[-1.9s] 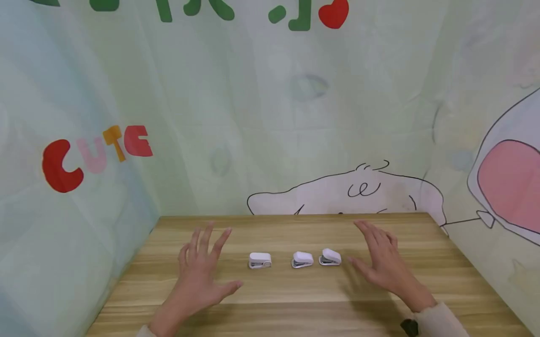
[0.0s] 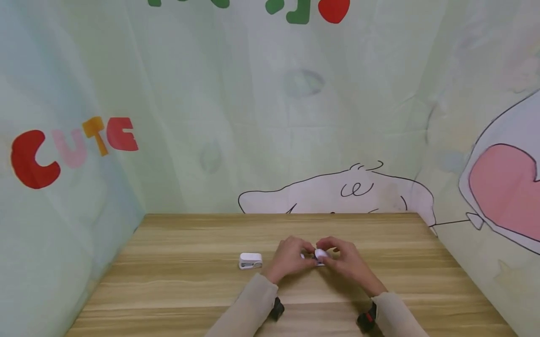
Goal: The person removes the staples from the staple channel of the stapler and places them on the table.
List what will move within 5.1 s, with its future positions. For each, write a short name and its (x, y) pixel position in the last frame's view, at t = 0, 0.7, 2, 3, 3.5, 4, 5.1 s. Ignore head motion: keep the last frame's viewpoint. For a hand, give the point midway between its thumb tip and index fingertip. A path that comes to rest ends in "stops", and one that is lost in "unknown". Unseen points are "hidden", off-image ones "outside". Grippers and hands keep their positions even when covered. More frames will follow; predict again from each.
small strip of staples: hidden hidden hidden hidden hidden (320, 258) (330, 267)
right hand: (307, 250) (314, 246) (318, 254) (307, 255) (305, 255) (310, 254) (323, 266)

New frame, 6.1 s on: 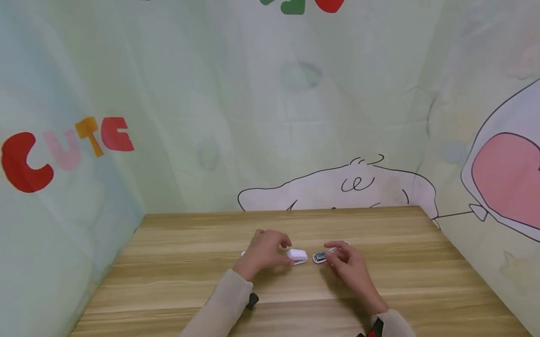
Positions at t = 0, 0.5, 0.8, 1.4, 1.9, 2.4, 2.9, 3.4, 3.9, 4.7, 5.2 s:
right hand: (314, 249) (287, 245) (280, 245) (287, 240) (310, 238) (301, 235) (291, 259) (287, 258) (283, 256) (282, 254) (289, 257)

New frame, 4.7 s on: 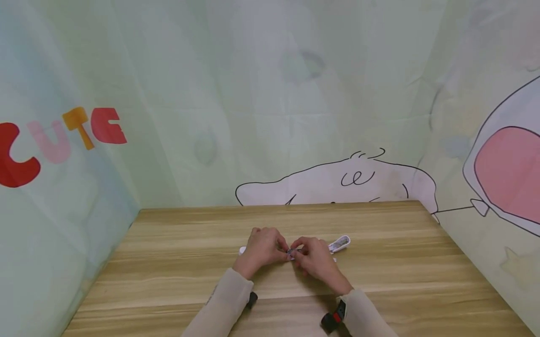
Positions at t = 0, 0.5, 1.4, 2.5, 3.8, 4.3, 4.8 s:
small strip of staples: (292, 253) (295, 254) (305, 265) hidden (304, 263) stops
left hand: (280, 254) (279, 254) (279, 254) (277, 252) (235, 251) (231, 253) (229, 253)
right hand: (281, 250) (288, 253) (294, 262) (291, 259) (233, 243) (232, 243) (239, 237)

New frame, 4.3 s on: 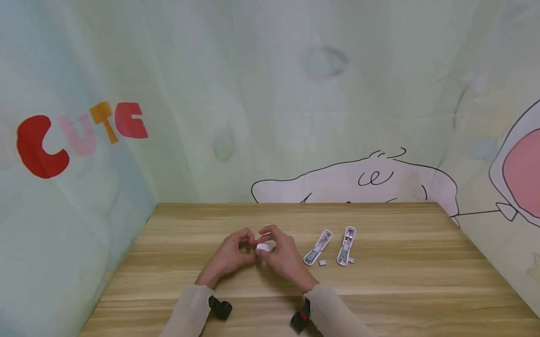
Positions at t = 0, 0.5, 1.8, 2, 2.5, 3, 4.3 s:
small strip of staples: hidden hidden hidden hidden (263, 252) (262, 252) (277, 268)
right hand: (249, 240) (256, 234) (267, 241) (263, 246) (258, 251) (257, 252) (265, 263)

